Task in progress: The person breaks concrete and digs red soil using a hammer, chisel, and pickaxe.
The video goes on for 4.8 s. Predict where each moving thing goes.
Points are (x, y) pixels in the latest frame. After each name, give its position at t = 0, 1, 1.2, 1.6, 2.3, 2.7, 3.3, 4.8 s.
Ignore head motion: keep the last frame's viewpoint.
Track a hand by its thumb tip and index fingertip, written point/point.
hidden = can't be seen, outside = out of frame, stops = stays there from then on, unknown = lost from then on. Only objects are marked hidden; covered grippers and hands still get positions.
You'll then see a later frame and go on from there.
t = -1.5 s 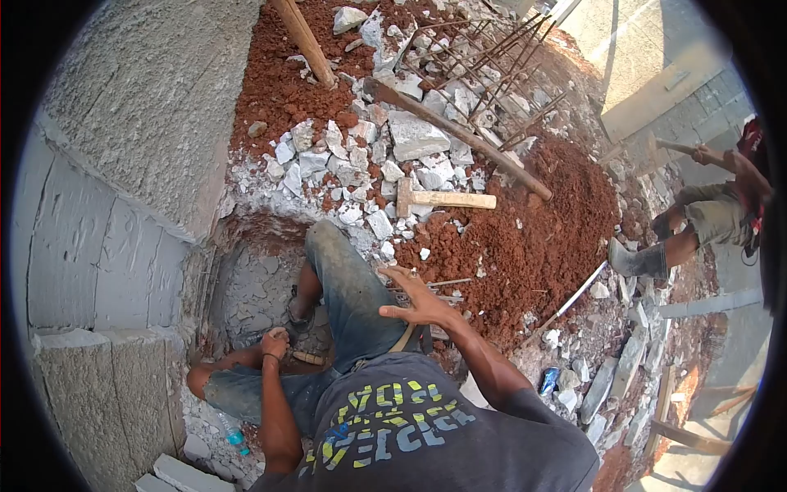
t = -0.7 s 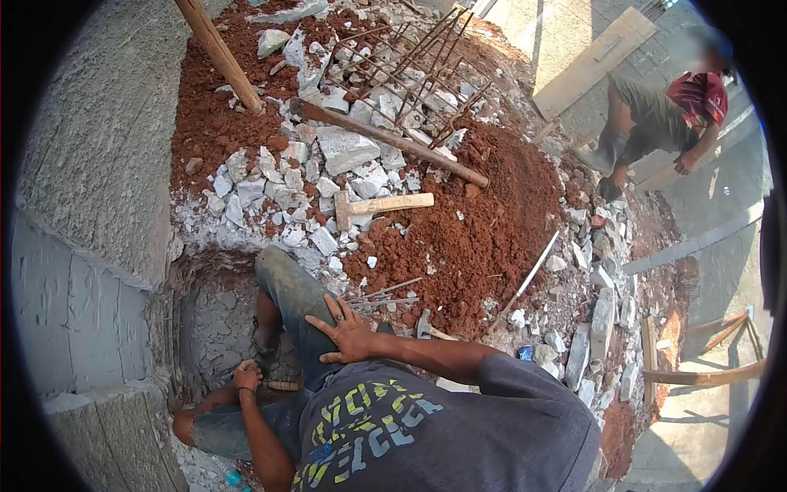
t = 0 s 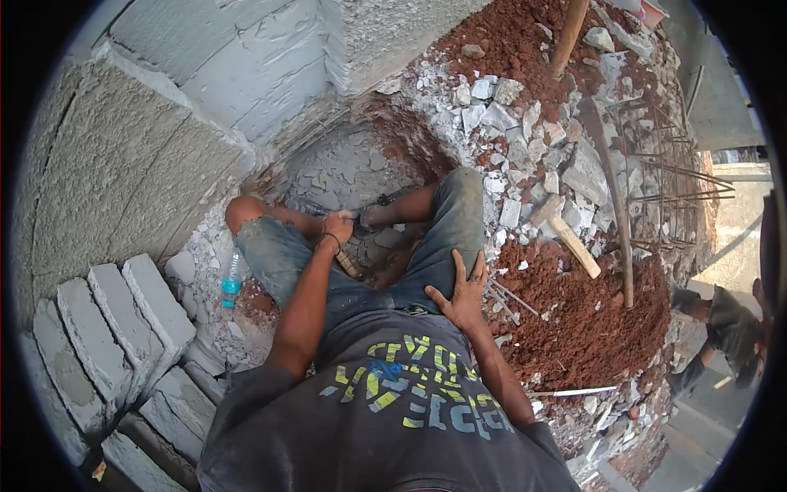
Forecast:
trowel with wooden handle: (347, 263) (347, 263) (345, 259) (341, 249) (361, 231) (438, 170) (579, 302) (563, 315)
left hand: (347, 221)/(349, 215) (356, 237)/(346, 238) (349, 273)/(339, 271) (348, 269)/(343, 273) (355, 217)/(360, 224) (424, 215)/(428, 212) (471, 264)/(484, 246) (350, 229)/(353, 222)
right hand: (429, 291)/(457, 253) (431, 283)/(457, 248) (432, 277)/(459, 246) (433, 267)/(462, 238) (447, 282)/(471, 253) (471, 264)/(481, 249) (559, 298)/(553, 301) (524, 324)/(538, 326)

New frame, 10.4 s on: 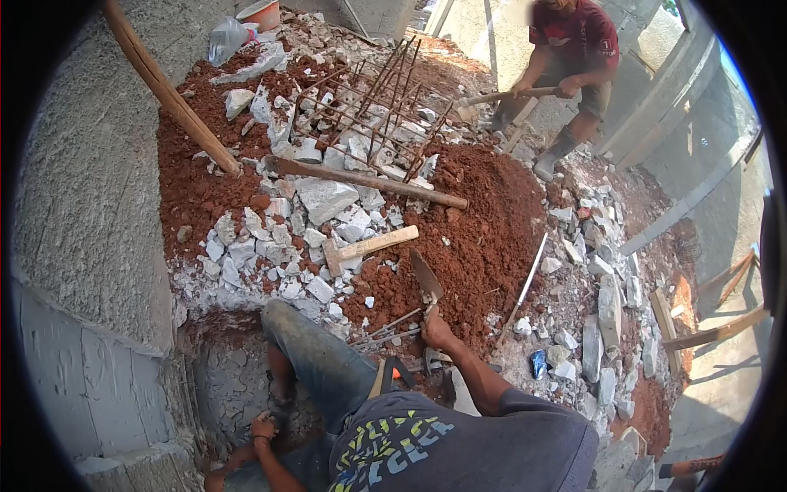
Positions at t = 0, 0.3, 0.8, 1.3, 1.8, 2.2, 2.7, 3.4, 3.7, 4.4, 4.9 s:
trowel with wooden handle: (428, 285) (429, 285) (411, 301) (411, 301) (411, 301) (411, 298) (404, 297) (434, 221) stops
hoe with wooden handle: (489, 98) (489, 98) (489, 98) (489, 98) (489, 98) (489, 98) (489, 98) (489, 98) (493, 129) (359, 249) (355, 272)
left hand: (272, 418)/(268, 412) (271, 418)/(268, 412) (271, 418)/(268, 412) (267, 417)/(264, 412) (272, 419)/(268, 413) (268, 417)/(264, 412) (266, 416)/(262, 409) (240, 424)/(234, 414) (204, 448)/(197, 440) (194, 478)/(184, 472) outside
right hand: (422, 323)/(432, 313) (422, 324)/(432, 311) (448, 257)/(452, 238) (432, 253)/(438, 251) (435, 282)/(444, 277) (420, 324)/(428, 302) (430, 323)/(432, 311) (486, 124)/(479, 105) (492, 126)/(486, 118) (375, 230)/(382, 210) (373, 236)/(371, 215)

